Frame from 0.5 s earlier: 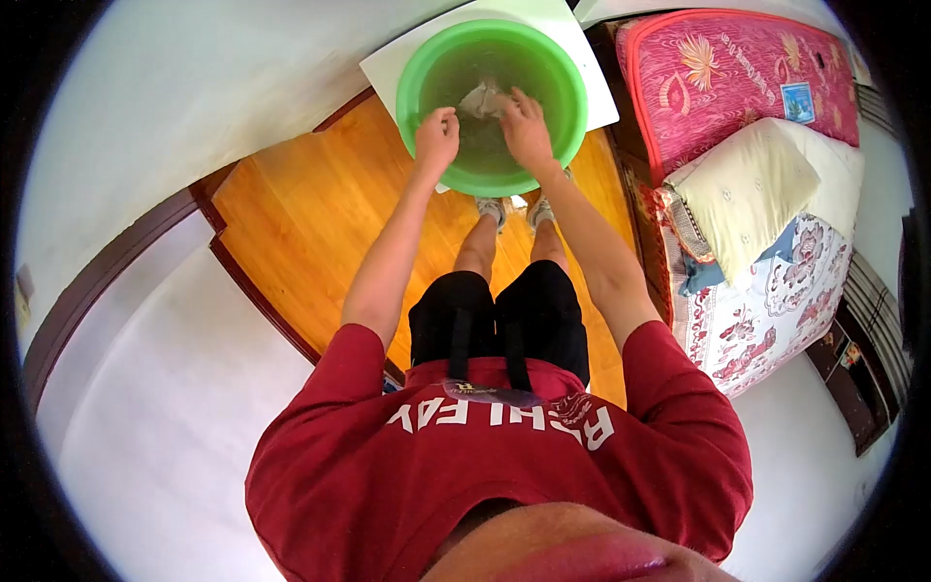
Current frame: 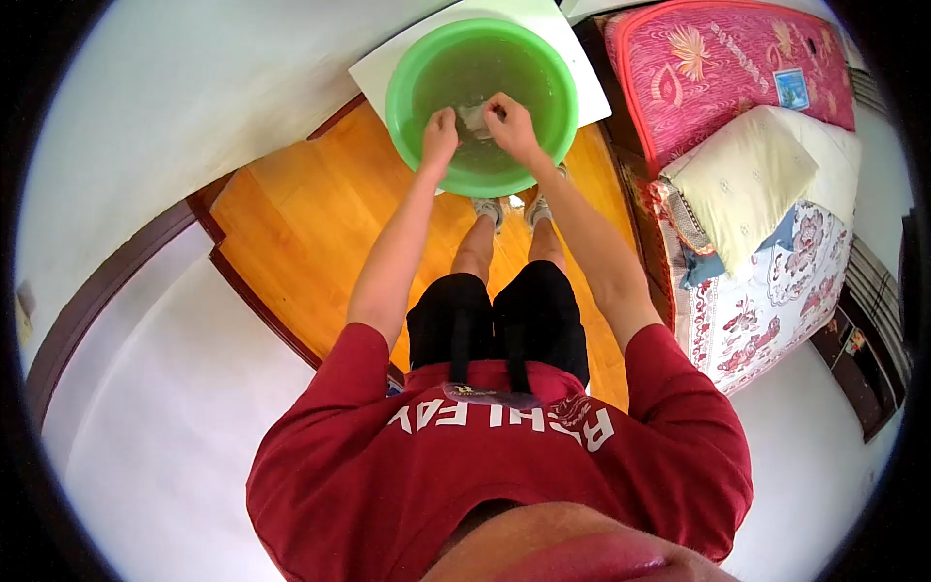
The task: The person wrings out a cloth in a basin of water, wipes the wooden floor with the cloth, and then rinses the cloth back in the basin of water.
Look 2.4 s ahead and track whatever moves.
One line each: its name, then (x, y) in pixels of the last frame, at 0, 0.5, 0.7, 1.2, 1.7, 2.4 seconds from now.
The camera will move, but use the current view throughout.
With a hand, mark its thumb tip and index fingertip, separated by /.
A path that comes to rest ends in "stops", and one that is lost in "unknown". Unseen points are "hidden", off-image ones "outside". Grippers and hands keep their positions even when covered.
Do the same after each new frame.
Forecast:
small gray cloth: (474, 121) (478, 120) (482, 124) (483, 104) (469, 130) (480, 117)
left hand: (450, 110)/(453, 113) (465, 95)/(479, 103) (471, 98)/(481, 112) (443, 112)/(442, 109) (458, 105)/(474, 115) (468, 94)/(477, 114)
right hand: (487, 111)/(489, 109) (474, 96)/(483, 97) (476, 103)/(484, 105) (504, 120)/(497, 97) (482, 119)/(472, 110) (480, 101)/(485, 108)

